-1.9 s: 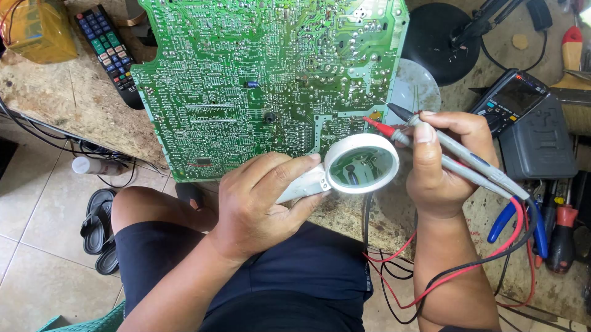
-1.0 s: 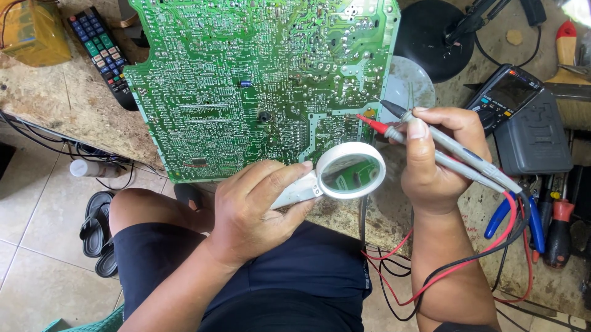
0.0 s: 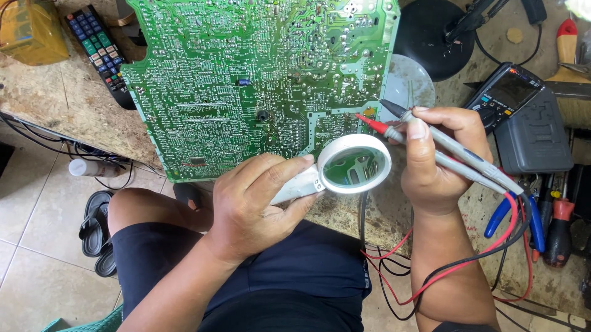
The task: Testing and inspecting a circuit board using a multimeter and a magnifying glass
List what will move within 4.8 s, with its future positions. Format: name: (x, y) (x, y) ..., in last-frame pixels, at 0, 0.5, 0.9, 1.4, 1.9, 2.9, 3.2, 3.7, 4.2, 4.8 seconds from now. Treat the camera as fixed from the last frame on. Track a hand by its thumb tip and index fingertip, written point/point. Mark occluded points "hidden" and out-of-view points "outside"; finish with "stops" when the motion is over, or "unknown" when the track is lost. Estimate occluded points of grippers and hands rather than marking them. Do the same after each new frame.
white magnifying glass: (336, 171) (332, 179) (334, 182) (330, 180) (325, 188) (326, 172) (338, 170) (343, 176) (344, 177) (340, 166)
left hand: (317, 186)/(308, 161) (312, 193)/(304, 169) (314, 197)/(306, 173) (311, 195)/(303, 171) (309, 202)/(302, 178) (306, 187)/(297, 163) (319, 185)/(309, 160) (319, 187)/(314, 165) (322, 188)/(316, 168) (321, 180)/(312, 156)

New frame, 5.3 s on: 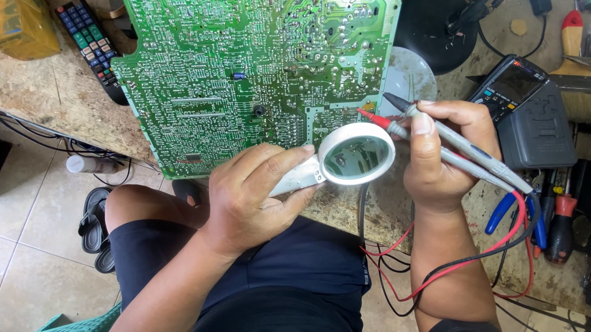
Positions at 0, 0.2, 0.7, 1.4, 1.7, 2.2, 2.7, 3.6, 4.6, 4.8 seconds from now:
white magnifying glass: (338, 162) (339, 160) (339, 158) (324, 147) (318, 141) (313, 141) (307, 141) (304, 144) (306, 142) (308, 140)
left hand: (318, 176)/(309, 151) (318, 174)/(309, 148) (320, 174)/(309, 146) (308, 163)/(292, 134) (303, 158)/(282, 128) (298, 158)/(278, 129) (295, 157)/(273, 128) (293, 162)/(271, 134) (293, 159)/(273, 131) (296, 158)/(276, 130)

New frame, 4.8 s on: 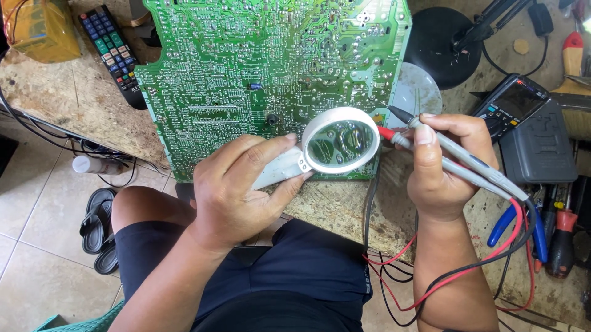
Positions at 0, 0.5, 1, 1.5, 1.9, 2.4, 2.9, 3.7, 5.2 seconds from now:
white magnifying glass: (320, 150) (323, 151) (331, 165) (342, 172) (347, 180) (345, 174) (342, 170) (335, 169) (352, 171)
left hand: (308, 166)/(290, 139) (310, 168)/(293, 141) (316, 179)/(303, 154) (322, 186)/(314, 162) (326, 192)/(320, 170) (327, 188)/(318, 164) (322, 183)/(314, 158) (314, 183)/(306, 157) (332, 185)/(325, 161)

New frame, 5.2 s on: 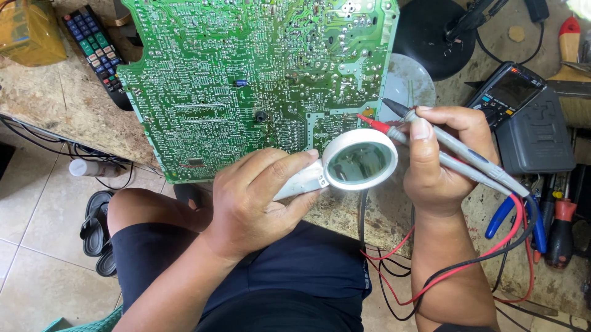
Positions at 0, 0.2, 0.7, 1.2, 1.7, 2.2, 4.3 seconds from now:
white magnifying glass: (342, 167) (345, 170) (336, 167) (328, 168) (323, 168) (324, 164) (105, 119)
light gray test probe pair with red and black tips: (449, 151) (449, 151) (448, 151) (449, 152) (448, 151) (448, 151) (400, 117)
gray analog multimeter with orange dial: (537, 134) (537, 134) (537, 134) (537, 134) (537, 134) (537, 134) (571, 129)
left hand: (322, 181)/(314, 157) (325, 184)/(317, 158) (319, 182)/(307, 154) (309, 182)/(300, 157) (305, 183)/(295, 158) (306, 178)/(296, 152) (219, 193)/(199, 173)
right hand: (425, 119)/(425, 114) (425, 121)/(426, 115) (424, 123)/(425, 114) (424, 124)/(426, 116) (423, 122)/(423, 114) (423, 121)/(425, 113) (507, 154)/(577, 115)

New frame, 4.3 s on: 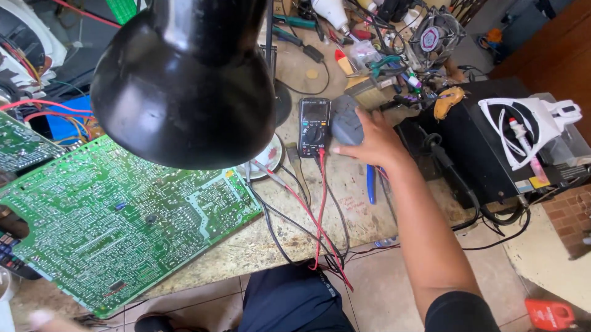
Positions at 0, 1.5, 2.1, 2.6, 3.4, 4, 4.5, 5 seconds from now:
gray analog multimeter with orange dial: (348, 121) (473, 130) (415, 148) (483, 160) (400, 161) (390, 162) (391, 168) (387, 165)
blue-handled cutting pliers: (374, 183) (368, 132) (374, 149) stops
left hand: (137, 296)/(110, 290) (366, 140)/(356, 141) (319, 131)/(326, 106) (371, 159)/(355, 135) (410, 144)/(375, 124) (398, 127)/(391, 149) (398, 134)/(392, 157) (411, 136)/(366, 121)
right hand: (335, 150)/(356, 108) (514, 153)/(466, 122) (447, 158)/(410, 145) (520, 187)/(472, 152) (407, 177)/(403, 154) (398, 180)/(405, 159) (401, 184)/(404, 174) (422, 172)/(423, 166)

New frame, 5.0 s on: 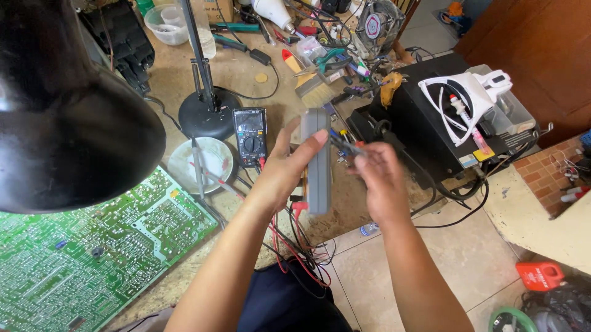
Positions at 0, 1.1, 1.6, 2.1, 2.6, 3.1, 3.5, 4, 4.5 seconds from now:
gray analog multimeter with orange dial: (316, 161) (326, 93) (314, 96) (308, 132) (296, 132) stops
dark gray test probe pair with thin leads: hidden (400, 307) outside (463, 285) (426, 262) (397, 274) (395, 265) (274, 257) (216, 287)
left hand: (328, 130)/(298, 119) (338, 70)/(298, 49) (337, 78)/(282, 39) (330, 123)/(282, 89) (327, 117)/(305, 95) (321, 116)/(315, 103) (322, 98)/(325, 92) (265, 246)/(293, 236) (210, 283)/(222, 256)
right hand: (359, 161)/(362, 155) (392, 302)/(390, 310) (460, 317)/(457, 321) (502, 287)/(481, 282) (464, 249)/(433, 253) (436, 262)/(405, 265) (438, 251)/(401, 256) (286, 324)/(267, 278) (274, 234)/(261, 223)

